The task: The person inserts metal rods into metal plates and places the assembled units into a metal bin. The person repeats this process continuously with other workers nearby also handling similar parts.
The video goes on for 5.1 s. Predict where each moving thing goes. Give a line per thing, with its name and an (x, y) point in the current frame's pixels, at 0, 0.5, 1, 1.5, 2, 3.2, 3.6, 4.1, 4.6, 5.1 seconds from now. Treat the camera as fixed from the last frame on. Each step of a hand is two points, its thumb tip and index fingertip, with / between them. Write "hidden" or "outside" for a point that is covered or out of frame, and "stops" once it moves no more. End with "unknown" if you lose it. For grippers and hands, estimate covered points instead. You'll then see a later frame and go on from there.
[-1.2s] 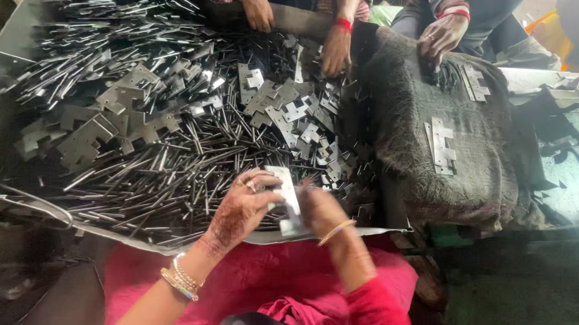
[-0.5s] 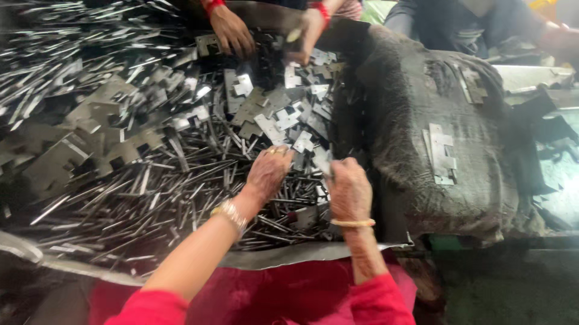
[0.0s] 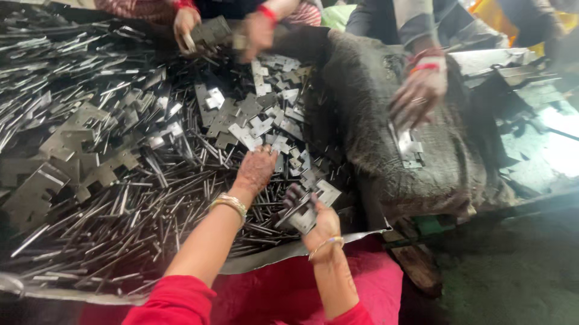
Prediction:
notched steel hinge plate: (312, 206) (298, 212) (222, 219) (235, 220) (395, 135) (405, 140) hidden hidden hidden hidden
notched steel hinge plate: hidden (261, 167) (214, 221) (225, 220) (392, 134) (400, 138) hidden hidden hidden hidden
notched steel hinge plate: hidden hidden hidden hidden hidden (340, 224) (293, 237) (256, 240) (231, 245) (203, 243)
notched steel hinge plate: hidden hidden hidden hidden hidden hidden (179, 226) (170, 242) stops
notched steel hinge plate: hidden hidden hidden hidden hidden hidden hidden hidden (183, 212) (195, 251)
thin steel rod: (293, 210) (289, 214) (267, 214) (242, 213) hidden hidden hidden hidden hidden hidden
thin steel rod: hidden hidden hidden hidden hidden (326, 223) (281, 244) (247, 249) (226, 245) (199, 244)
left hand: (265, 162)/(270, 155) (246, 152)/(254, 150) (211, 239)/(213, 229) (99, 146)/(97, 142) (101, 165)/(110, 164) (268, 162)/(276, 157) (189, 188)/(165, 168) (185, 192)/(192, 184) (168, 212)/(163, 200) (184, 260)/(188, 249)
right hand: (314, 194)/(296, 187) (290, 204)/(287, 197) (224, 208)/(213, 201) (238, 221)/(240, 219) (402, 139)/(429, 130) (338, 203)/(327, 201) (294, 222)/(278, 220) (260, 222)/(247, 221) (251, 219)/(227, 222) (214, 222)/(226, 197)

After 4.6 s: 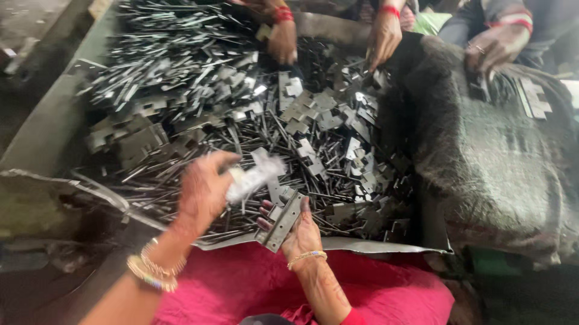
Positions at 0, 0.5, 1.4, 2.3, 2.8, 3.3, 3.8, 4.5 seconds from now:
notched steel hinge plate: (282, 221) (259, 213) (475, 165) stops
notched steel hinge plate: (276, 188) (276, 188) (276, 188) (276, 188) (276, 188) (333, 220) (247, 221) (282, 245)
notched steel hinge plate: (254, 176) (252, 218) (468, 163) stops
notched steel hinge plate: hidden hidden (287, 206) (307, 206) (317, 207) (367, 211) (318, 230) (304, 239)
thin steel rod: (279, 219) (259, 210) hidden hidden hidden hidden hidden hidden
thin steel rod: hidden hidden hidden hidden hidden (356, 212) (309, 224) (296, 223)
left hand: (239, 175)/(237, 164) (245, 221)/(248, 213) (272, 210)/(275, 202) (231, 162)/(236, 156) (285, 184)/(278, 181) (312, 212)/(314, 195) (234, 203)/(240, 188) (273, 226)/(274, 214)
right hand: (306, 200)/(282, 199) (277, 193)/(289, 174) (315, 190)/(307, 192) (291, 178)/(300, 177) (328, 179)/(311, 185) (378, 190)/(366, 185) (329, 200)/(314, 197) (304, 216)/(303, 199)

